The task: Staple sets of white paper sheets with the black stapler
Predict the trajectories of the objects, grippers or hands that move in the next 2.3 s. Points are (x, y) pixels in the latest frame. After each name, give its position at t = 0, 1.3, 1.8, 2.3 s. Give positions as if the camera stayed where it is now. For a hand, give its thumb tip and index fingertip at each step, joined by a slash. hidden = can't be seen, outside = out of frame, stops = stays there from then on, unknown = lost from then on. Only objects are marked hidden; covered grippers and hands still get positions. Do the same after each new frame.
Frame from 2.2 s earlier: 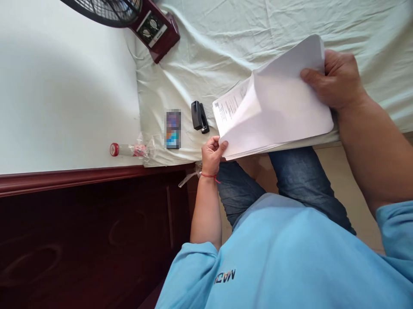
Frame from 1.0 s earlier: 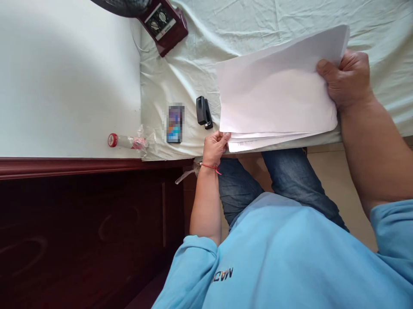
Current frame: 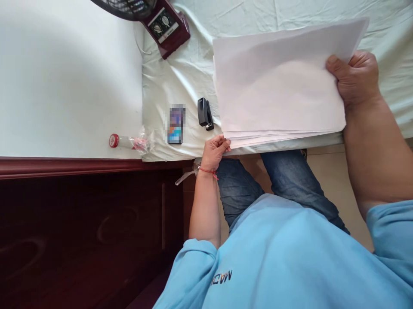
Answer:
stack of white paper sheets: (284, 88) hidden (288, 77) (270, 82)
left hand: (235, 141)/(230, 141) (209, 117)/(225, 112) (226, 119)/(223, 112) (214, 115)/(208, 97)

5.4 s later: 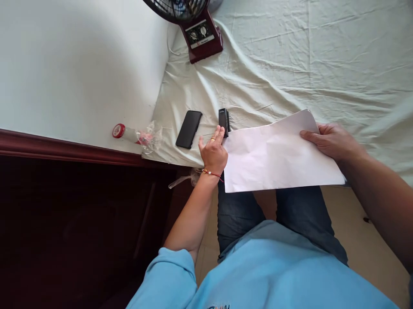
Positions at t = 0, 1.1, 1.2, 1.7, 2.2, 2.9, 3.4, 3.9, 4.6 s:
stack of white paper sheets: (279, 156) (279, 130) (280, 131) (287, 128) (288, 116) (289, 114) (293, 114) (295, 109) (293, 116)
left hand: (220, 145)/(226, 127) (232, 146)/(230, 147) (233, 147)/(229, 148) (235, 147)/(228, 155) (241, 151)/(233, 154) (244, 154)/(237, 149) (245, 154)/(239, 150) (238, 149)/(232, 153) unknown
right hand: (300, 135)/(296, 138) (316, 112)/(312, 107) (317, 110)/(313, 109) (327, 101)/(319, 108) (333, 93)/(323, 105) (339, 90)/(330, 100) (343, 87)/(332, 96) (343, 89)/(333, 97) (340, 93)/(327, 96)

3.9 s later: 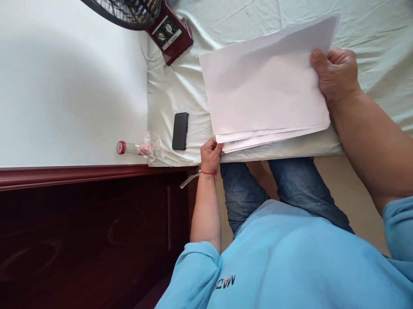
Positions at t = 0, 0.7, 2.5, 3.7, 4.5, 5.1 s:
stack of white paper sheets: (268, 88) (269, 95) (274, 95) (280, 82) (262, 101) (274, 115)
right hand: (308, 54)/(306, 64) (306, 59)/(299, 64) (286, 107)/(288, 86) (306, 79)/(304, 75) (294, 73)/(294, 79) (296, 88)/(293, 90)

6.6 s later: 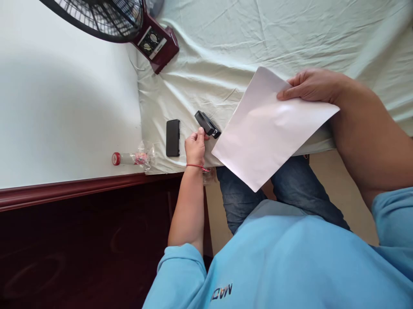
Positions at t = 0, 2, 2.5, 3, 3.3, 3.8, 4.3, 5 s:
stack of white paper sheets: (270, 127) (269, 115) (262, 102) (260, 96) (253, 101) (252, 103) (251, 104) (259, 101)
black stapler: hidden (203, 122) (198, 114) stops
right hand: (277, 100)/(277, 103) (280, 84)/(281, 89) (282, 74)/(280, 71) (280, 71)/(280, 70) (273, 76)/(275, 75) (270, 79)/(275, 77) (271, 79)/(274, 77) (273, 76)/(277, 76)

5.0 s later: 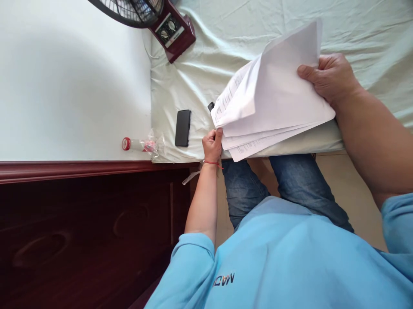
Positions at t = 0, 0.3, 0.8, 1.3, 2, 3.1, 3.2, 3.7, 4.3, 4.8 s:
stack of white paper sheets: (274, 96) (270, 96) (268, 92) (274, 93) (268, 93) (266, 83) (264, 73) (273, 78) (270, 71) (283, 81)
left hand: (220, 128)/(218, 141) (223, 130)/(218, 140) (226, 132)/(224, 133) (229, 134)/(223, 140) (224, 139)/(224, 131) (221, 127)/(222, 132) (225, 126)/(223, 125) (228, 135)/(216, 108) (229, 127)/(223, 116) (225, 130)/(224, 123)
right hand: (292, 71)/(295, 72) (291, 72)/(295, 75) (294, 71)/(295, 71) (294, 69)/(297, 70) (295, 78)/(298, 76) (298, 73)/(299, 64) (304, 69)/(304, 53) (312, 61)/(318, 45) (299, 90)/(300, 70) (296, 98)/(298, 73)

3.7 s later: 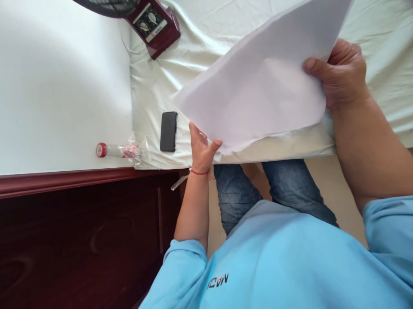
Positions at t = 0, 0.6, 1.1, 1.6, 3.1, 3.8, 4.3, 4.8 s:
stack of white paper sheets: (265, 84) (261, 76) (274, 86) (258, 111) (282, 119) (286, 127) (269, 106) (262, 112)
left hand: (218, 143)/(205, 112) (219, 133)/(212, 121) (216, 136)/(214, 127) (230, 145)/(232, 137) (205, 124)/(203, 119) (205, 132)/(199, 122) (216, 141)/(212, 136) (213, 138)/(210, 150)
right hand: (304, 69)/(308, 52) (291, 96)/(291, 76) (288, 105)/(288, 79) (290, 80)/(284, 82) (297, 88)/(294, 89) (291, 92)/(289, 95) (290, 77)/(288, 76) (285, 78)/(291, 80)

